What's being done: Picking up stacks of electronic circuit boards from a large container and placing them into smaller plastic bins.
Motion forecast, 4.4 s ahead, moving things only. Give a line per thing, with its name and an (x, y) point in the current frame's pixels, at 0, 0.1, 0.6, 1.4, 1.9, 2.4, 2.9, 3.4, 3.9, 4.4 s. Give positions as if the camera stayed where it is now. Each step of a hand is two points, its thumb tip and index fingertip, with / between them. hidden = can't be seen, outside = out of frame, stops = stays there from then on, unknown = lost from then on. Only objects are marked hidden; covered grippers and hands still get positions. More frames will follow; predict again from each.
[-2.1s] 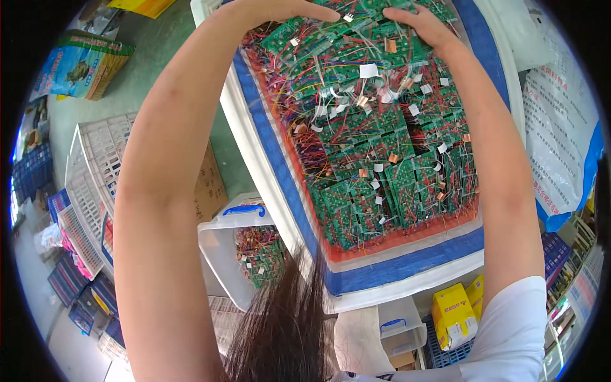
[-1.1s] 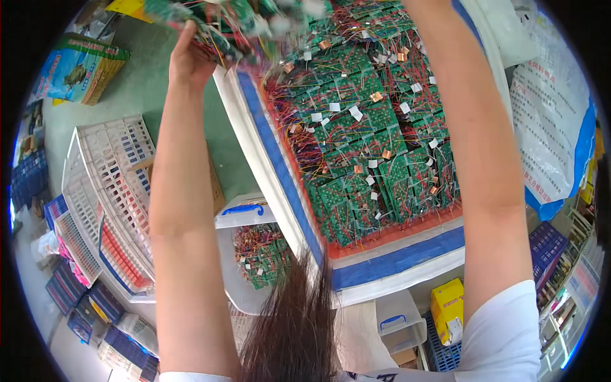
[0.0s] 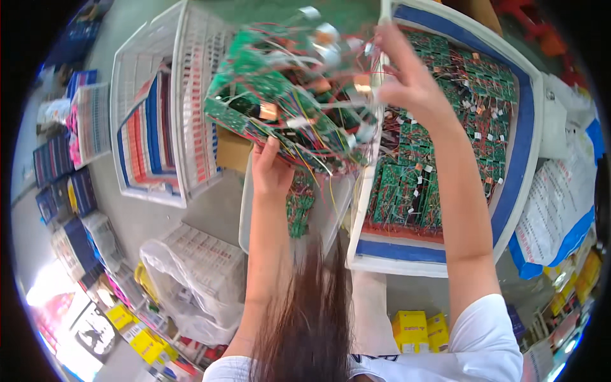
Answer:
stack of green circuit boards with wires: (294, 95) (277, 137) (246, 245) (237, 271) (241, 255) (236, 241) (230, 244) (258, 248) (273, 240) (271, 243)
left hand: (273, 137)/(276, 120) (272, 170)/(271, 154) (257, 260)/(251, 254) (248, 284)/(245, 278) (248, 266)/(247, 250) (243, 255)/(239, 242) (247, 270)/(245, 256) (235, 267)/(239, 253) (264, 253)/(261, 251) (273, 261)/(265, 257)
right hand: (373, 93)/(381, 29) (310, 156)/(309, 87) (257, 254)/(252, 223) (240, 273)/(234, 256) (239, 255)/(226, 224) (255, 252)/(257, 221) (249, 237)/(247, 225) (271, 232)/(270, 223) (278, 223)/(280, 217) (279, 225)/(277, 218)

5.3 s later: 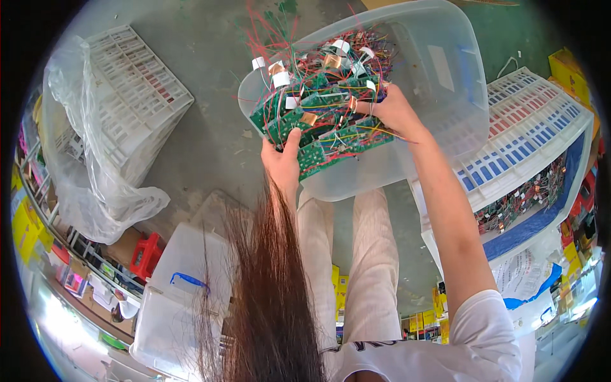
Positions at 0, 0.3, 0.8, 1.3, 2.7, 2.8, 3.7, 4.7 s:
stack of green circuit boards with wires: (320, 113) (315, 112) (329, 91) (324, 90) (322, 94) (316, 98) (330, 84) (325, 96)
left hand: (295, 133)/(285, 124) (291, 128)/(280, 119) (312, 101)/(303, 96) (310, 100)/(302, 96) (307, 98)/(297, 97) (303, 101)/(293, 98) (317, 99)/(293, 92) (315, 121)/(297, 97)
right hand: (358, 112)/(357, 96) (358, 124)/(356, 94) (360, 85)/(360, 69) (365, 63)/(377, 41) (319, 79)/(311, 61) (327, 76)/(321, 55) (325, 103)/(327, 104) (334, 102)/(335, 95)

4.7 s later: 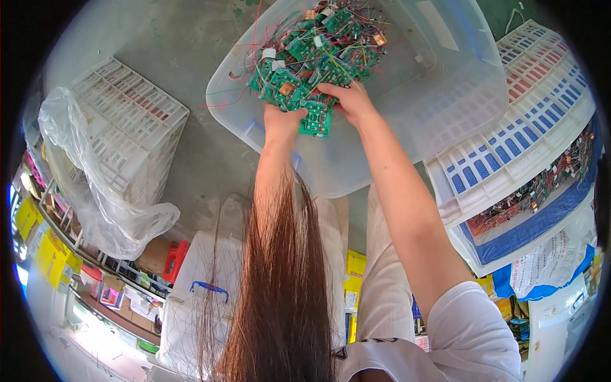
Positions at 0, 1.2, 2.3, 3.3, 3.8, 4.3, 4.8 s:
stack of green circuit boards with wires: (310, 81) (302, 85) (303, 84) (327, 62) stops
left hand: (305, 110)/(282, 88) (299, 102)/(292, 101) (291, 97)/(274, 93) (325, 72)/(291, 35) (321, 99)/(301, 58) (333, 90)/(324, 52) (276, 145)/(274, 132)
right hand: (321, 85)/(322, 78) (331, 74)/(329, 68) (329, 78)/(331, 77) (352, 69)/(359, 76) (376, 76)/(359, 78) (373, 75)/(361, 73) (380, 135)/(368, 128)

